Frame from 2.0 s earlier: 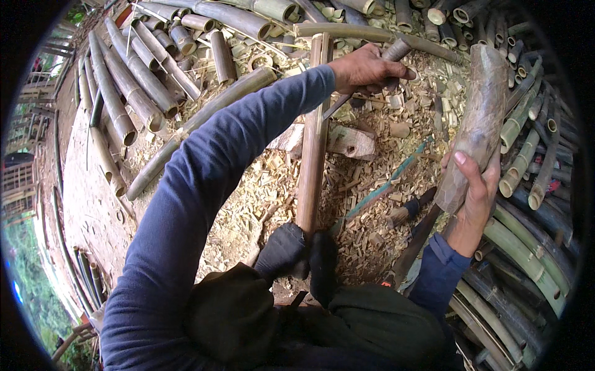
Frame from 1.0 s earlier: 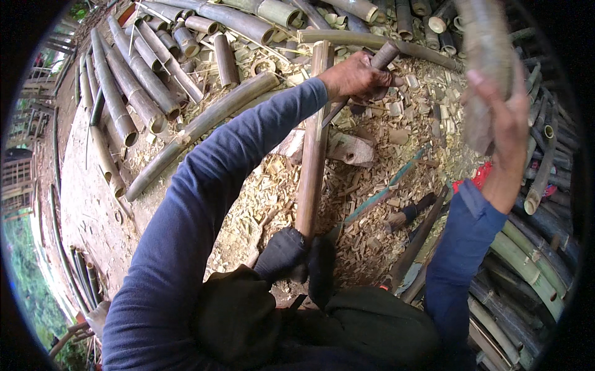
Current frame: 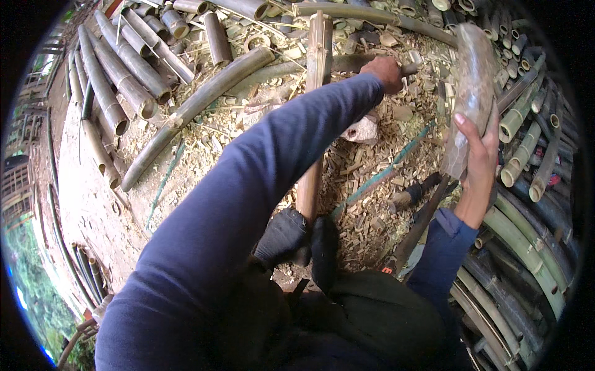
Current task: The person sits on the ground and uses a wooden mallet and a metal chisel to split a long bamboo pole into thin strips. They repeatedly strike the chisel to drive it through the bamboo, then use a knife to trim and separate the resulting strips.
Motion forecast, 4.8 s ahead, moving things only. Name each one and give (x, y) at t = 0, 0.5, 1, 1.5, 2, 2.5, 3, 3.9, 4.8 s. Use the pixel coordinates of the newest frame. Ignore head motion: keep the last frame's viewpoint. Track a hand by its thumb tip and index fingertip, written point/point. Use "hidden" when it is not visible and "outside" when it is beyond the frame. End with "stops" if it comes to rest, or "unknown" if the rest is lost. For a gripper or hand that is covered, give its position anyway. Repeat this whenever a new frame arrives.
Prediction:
wooden club mallet: (474, 97) (483, 138) (475, 139) (497, 139) (546, 151) (495, 131) (468, 141) (448, 145) outside
metal chisel: (381, 74) (382, 131) (365, 138) (360, 134) (368, 141) (370, 128) (213, 118) (239, 108) (295, 91)
left hand: (403, 85)/(388, 79) (425, 135)/(406, 141) (406, 141)/(399, 146) (403, 133)/(399, 141) (392, 144)/(389, 143) (390, 135)/(380, 131) (231, 56)/(252, 62) (242, 56)/(249, 65) (342, 65)/(336, 72)
right hand: (461, 114)/(476, 92) (470, 153)/(493, 133) (459, 160)/(483, 130) (479, 166)/(503, 134) (510, 144)/(524, 110) (479, 159)/(502, 125) (451, 175)/(481, 137) (434, 179)/(463, 136) (374, 49)/outside

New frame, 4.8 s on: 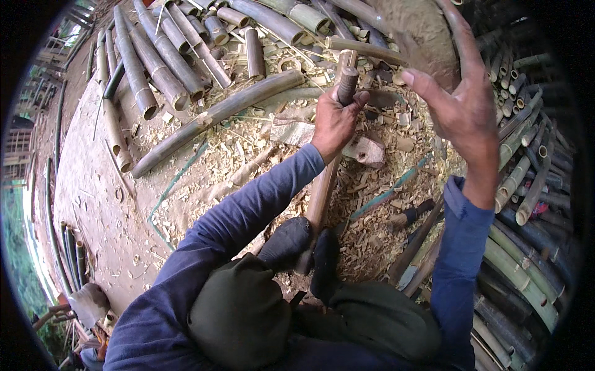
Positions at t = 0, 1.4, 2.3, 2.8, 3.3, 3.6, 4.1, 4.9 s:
wooden club mallet: (423, 42) (397, 132) stops
metal chisel: (342, 107) (264, 115) (257, 185) (257, 185) (257, 185) (257, 185) (257, 185) (233, 148)
long split bamboo pole: (330, 158) (330, 158) (333, 157) (331, 133) (323, 136) (318, 136) stops
thin bamboo strip: hidden (355, 107) (382, 98) (357, 72) (347, 88) (327, 85) (323, 96) (335, 74)
pale wooden block with a hole: (333, 141) (333, 141) (333, 141) (333, 141) (333, 142) (323, 144) stops
left hand: (367, 96)/(361, 101) (282, 91)/(278, 102) (347, 176)/(336, 171) (332, 123)/(330, 121) (289, 157)/(290, 126) (277, 154)/(283, 126) (279, 148)/(283, 124) (216, 126)/(227, 120)
right hand: (401, 86)/(409, 12) (359, 79)/(352, 84) (379, 88)/(370, 90) (350, 190)/(356, 181) (304, 215)/(327, 191) (302, 203)/(325, 183) (301, 196)/(331, 172) (391, 145)/(412, 130)

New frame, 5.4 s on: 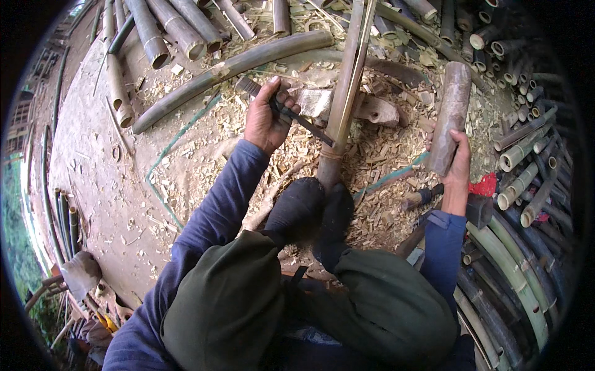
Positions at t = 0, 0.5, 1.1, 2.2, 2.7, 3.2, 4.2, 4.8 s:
wooden club mallet: (451, 118) (482, 98) hidden (412, 58) (403, 58) (546, 140) (513, 161) (551, 164)
metal chisel: (284, 109) (306, 101) (346, 100) (349, 102) (343, 102) (382, 98) (396, 136) (391, 130)
left hand: (274, 78)/(281, 84) (313, 76)/(316, 84) (371, 98)/(364, 104) (370, 101)/(363, 110) (365, 98)/(358, 108) (401, 113)/(402, 115) (417, 153)/(415, 147) (407, 142)/(414, 133)
right hand: (450, 129)/(438, 122) (475, 122)/(489, 85) (481, 63)/outside (441, 85)/(435, 47) (427, 104)/(421, 61) (501, 141)/(493, 117) (487, 164)/(485, 147) (507, 155)/(518, 142)

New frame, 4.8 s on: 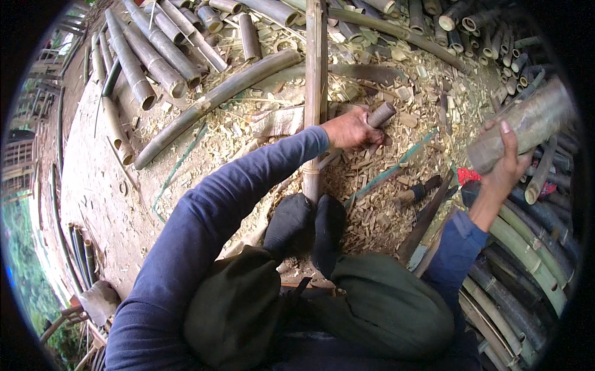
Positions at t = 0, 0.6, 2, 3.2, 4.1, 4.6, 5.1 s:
wooden club mallet: (521, 125) (443, 112) (384, 125) (384, 125) (393, 134) (395, 138) (401, 117)
metal chisel: (359, 134) (364, 128) (206, 150) (206, 150) (213, 154) (215, 126) (230, 135)
left hand: (381, 141)/(389, 132) (378, 129)/(372, 126) (318, 82)/(313, 84) (336, 107)/(341, 119) (228, 134)/(220, 125) (206, 96)/(205, 98) (214, 105)/(228, 103)
right hand: (484, 131)/(496, 114) (437, 137)/(460, 112) (320, 57)/(316, 71) (485, 84)/(491, 55) (385, 146)/(405, 138) (384, 147)/(413, 135) (418, 132)/(395, 129)

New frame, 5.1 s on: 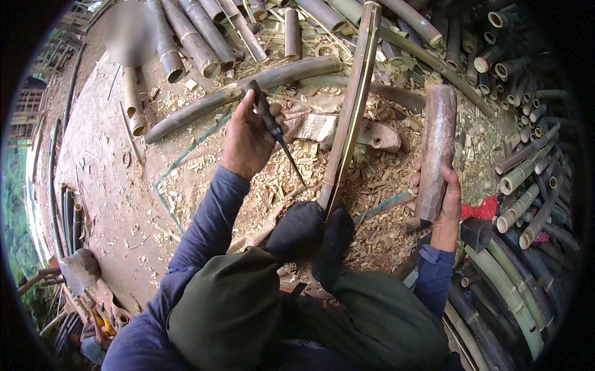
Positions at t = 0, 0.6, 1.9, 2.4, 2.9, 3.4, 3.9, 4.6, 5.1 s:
wooden club mallet: (437, 151) (420, 139) (369, 168) (491, 156) (485, 159) (402, 173) (462, 183) (418, 190) (423, 202)
metal chisel: (274, 130) (311, 157) hidden (417, 161) (399, 167) (358, 188) (356, 230) (345, 122) (332, 160)
long split bamboo pole: (349, 125) (349, 125) (349, 125) (349, 125) (349, 125) (349, 125) (349, 125) (347, 130) (342, 148)
left hand: (254, 93)/(269, 95) (326, 143)/(322, 152) (349, 191)/(356, 177) (408, 176)/(409, 161) (410, 179)/(393, 173) (376, 194)/(382, 186) (364, 246)/(368, 236) (361, 132)/(338, 114) (346, 168)/(324, 146)
right hand: (446, 167)/(423, 159) (418, 180)/(418, 132) (389, 207)/(399, 140) (464, 197)/(491, 145) (463, 194)/(484, 149) (409, 223)/(440, 166) (439, 222)/(469, 175) (402, 212)/(418, 180) (407, 219)/(423, 193)

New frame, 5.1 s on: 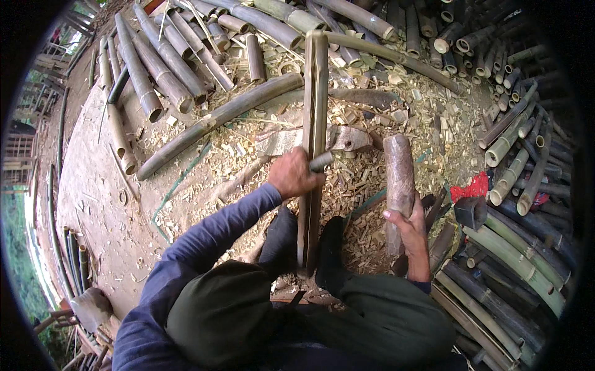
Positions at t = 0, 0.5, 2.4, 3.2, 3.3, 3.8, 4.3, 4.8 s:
wooden club mallet: (400, 192) (391, 192) (428, 134) (368, 74) (409, 102) (398, 132) stops
metal chisel: (302, 170) (290, 162) (314, 98) (325, 161) (318, 174) (361, 196) (383, 182) hidden
long split bamboo pole: (312, 158) (310, 193) (310, 191) (310, 191) (310, 191) (310, 191) (309, 190) (310, 195)
knife with black-wrapped handle: (426, 203) (426, 203) (426, 203) (426, 203) (426, 203) (426, 203) (414, 210) (359, 169)
left hand: (321, 175)/(298, 159) (309, 164)/(295, 158) (330, 99)/(323, 90) (336, 161)/(341, 148) (336, 182)/(343, 168) (345, 204)/(369, 184) (315, 201)/(308, 193) (316, 207)/(306, 198)
right hand: (387, 212)/(400, 183) (381, 214)/(393, 185) (421, 177)/(438, 127) (376, 130)/(392, 87) (398, 127)/(415, 102) (369, 181)/(362, 170) (405, 204)/(425, 205) (355, 178)/(351, 164)

